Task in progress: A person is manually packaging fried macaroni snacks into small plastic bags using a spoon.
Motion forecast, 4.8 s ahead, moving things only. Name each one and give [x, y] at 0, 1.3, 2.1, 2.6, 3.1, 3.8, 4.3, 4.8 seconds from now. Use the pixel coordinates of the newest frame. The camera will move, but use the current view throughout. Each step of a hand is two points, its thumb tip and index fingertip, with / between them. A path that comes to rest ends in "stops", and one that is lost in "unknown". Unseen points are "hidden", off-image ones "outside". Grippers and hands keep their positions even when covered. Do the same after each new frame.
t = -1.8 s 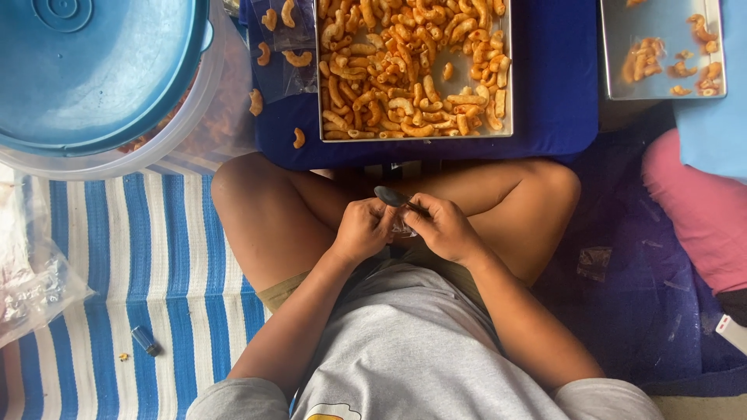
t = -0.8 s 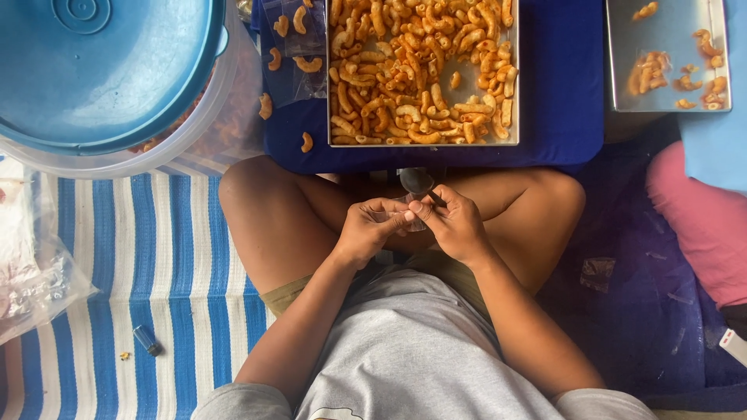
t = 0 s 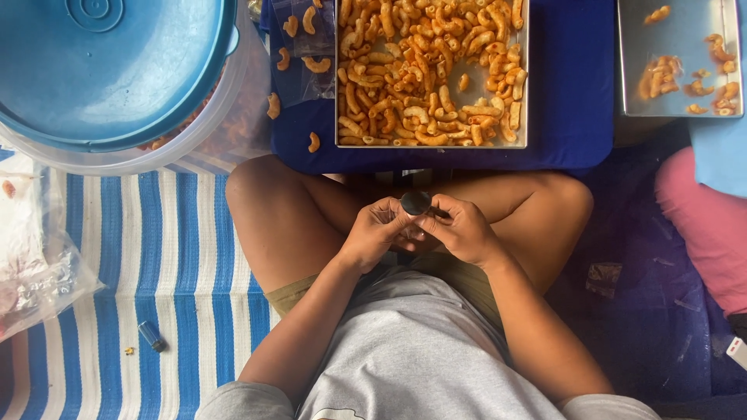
metal spoon: [424, 207] [461, 171] [511, 65] [449, 73] [467, 74] [456, 85] [453, 85] [429, 100]
small clear plastic bag: [411, 226] [417, 182] [356, 131] [371, 105] [406, 91] [385, 87] [405, 98] [405, 104]
left hand: [418, 208]/[408, 220] [418, 183]/[418, 167] [350, 145]/[352, 138] [360, 123]/[365, 116] [399, 110]/[406, 104] [403, 104]/[381, 52] [399, 116]/[395, 63] [375, 80]/[400, 61]
right hand: [414, 216]/[418, 223] [440, 179]/[443, 188] [542, 59]/[538, 60] [475, 68]/[467, 73] [496, 64]/[488, 69] [489, 76]/[481, 85] [485, 79]/[476, 83] [449, 102]/[442, 97]

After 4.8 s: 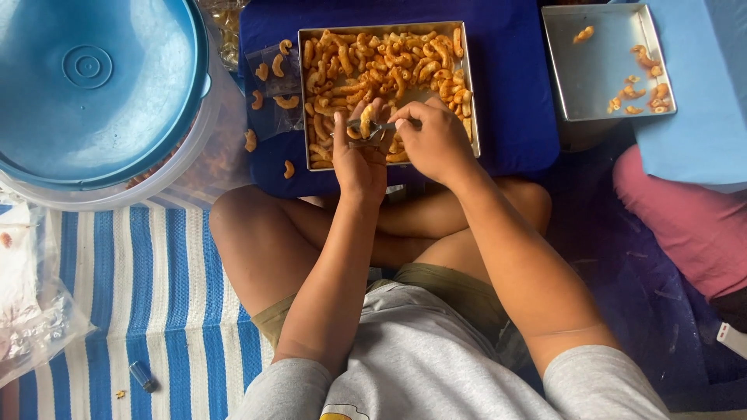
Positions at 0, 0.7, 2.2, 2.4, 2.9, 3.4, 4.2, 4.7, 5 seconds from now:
metal spoon: [383, 127] [385, 131] [403, 95] [384, 104] [434, 85] [388, 103] [391, 100] [398, 80] [448, 77]
small clear plastic bag: [364, 134] [356, 135] [335, 108] [346, 109] [319, 119] [302, 117] [361, 106] [370, 107] [346, 115]
left hand: [335, 116]/[356, 99] [321, 126]/[338, 112] [296, 104]/[312, 85] [310, 103]/[327, 83] [287, 121]/[303, 101] [268, 119]/[283, 99] [328, 100]/[345, 82] [338, 100]/[361, 76] [314, 109]/[333, 93]
right hand: [399, 127]/[393, 124] [405, 132]/[397, 130] [431, 90]/[423, 92] [407, 94]/[401, 99] [456, 81]/[448, 83] [401, 104]/[394, 105] [417, 91]/[410, 97] [427, 62]/[423, 64] [473, 69]/[464, 74]

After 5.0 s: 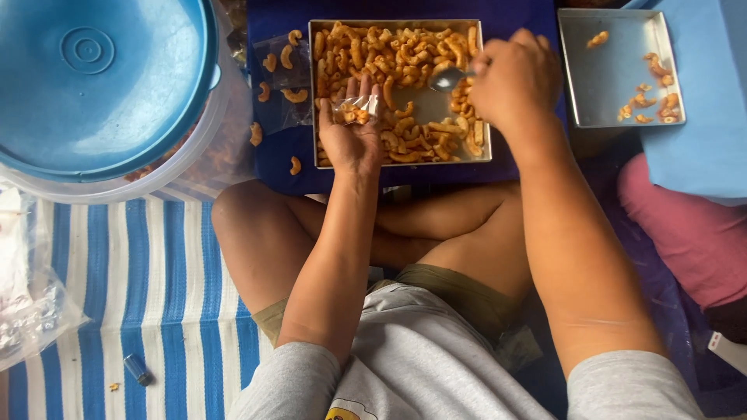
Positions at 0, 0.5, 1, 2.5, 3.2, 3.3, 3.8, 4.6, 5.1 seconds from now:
metal spoon: [460, 76] [393, 103] [408, 88] [412, 82] [434, 65] [431, 66] [437, 80] [405, 123] [419, 105]
small clear plastic bag: [354, 111] [314, 112] [353, 102] [383, 93] [380, 98] [384, 99] [390, 105] [386, 114] [384, 113]
left hand: [321, 103]/[341, 89] [280, 106]/[297, 87] [319, 91]/[335, 71] [351, 82]/[374, 68] [361, 92]/[375, 63] [364, 93]/[379, 66] [367, 96]/[393, 74] [358, 104]/[372, 85] [372, 109]/[381, 81]
right hand: [485, 68]/[475, 73] [413, 101]/[406, 103] [438, 79]/[433, 81] [449, 88]/[434, 85] [401, 106]/[425, 102] [400, 106]/[428, 105] [405, 104]/[444, 94] [411, 132]/[414, 122] [403, 122]/[411, 129]

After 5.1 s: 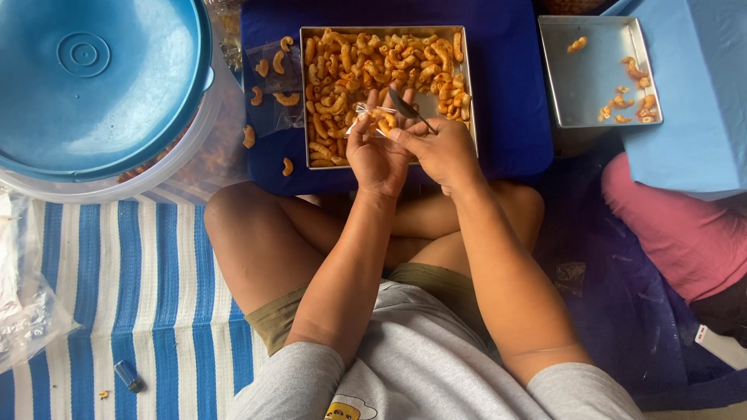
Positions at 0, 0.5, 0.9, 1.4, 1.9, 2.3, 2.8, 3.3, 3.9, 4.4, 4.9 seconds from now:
metal spoon: [411, 112] [424, 110] [426, 115] [443, 110] [433, 130] [465, 109] [475, 100] [624, 42] [643, 98] [534, 197] [426, 198]
small clear plastic bag: [377, 120] [385, 124] [384, 124] [406, 121] [412, 119] [413, 119] [419, 123] [576, 66] [577, 81] stops
small clear plastic bag: hidden hidden hidden hidden hidden hidden hidden hidden hidden [282, 127] [338, 154]
left hand: [364, 116]/[374, 89] [356, 116]/[373, 93] [362, 120]/[374, 92] [377, 112]/[389, 95] [396, 123]/[402, 122] [395, 118]/[408, 112] [407, 124]/[412, 108] [328, 134]/[315, 112] [269, 156]/[264, 141] [273, 142]/[274, 129] [316, 153]/[318, 143]
right hand: [395, 129]/[403, 135] [397, 122]/[412, 135] [398, 125]/[404, 130] [416, 117]/[426, 111] [424, 109]/[426, 95] [432, 109]/[436, 106] [427, 114]/[431, 120] [598, 64]/[597, 69] [627, 113]/[623, 102] [544, 169]/[549, 159] [409, 170]/[403, 152]

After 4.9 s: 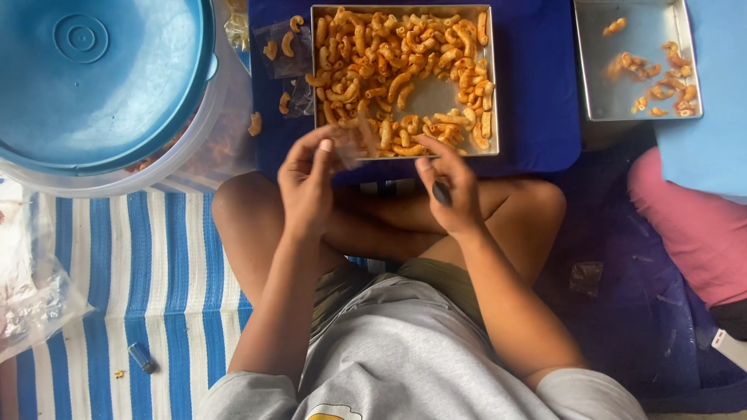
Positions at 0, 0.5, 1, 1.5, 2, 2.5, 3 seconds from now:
metal spoon: [441, 191] [442, 168] [448, 163] [429, 173] [430, 184] stops
small clear plastic bag: [349, 142] [379, 149] [385, 165] [386, 170] [390, 166] [398, 182] [392, 176]
left hand: [326, 142]/[328, 130] [371, 154]/[365, 138] [360, 152]/[372, 157] [390, 164]/[368, 175] [389, 162]/[385, 152] [396, 169]/[401, 165] [395, 164]/[367, 152]
right hand: [423, 161]/[419, 142] [398, 147]/[394, 154] [395, 159]/[394, 166] [390, 165]/[391, 172] [405, 168]/[402, 174] [406, 177]/[410, 173] [413, 164]/[413, 181]

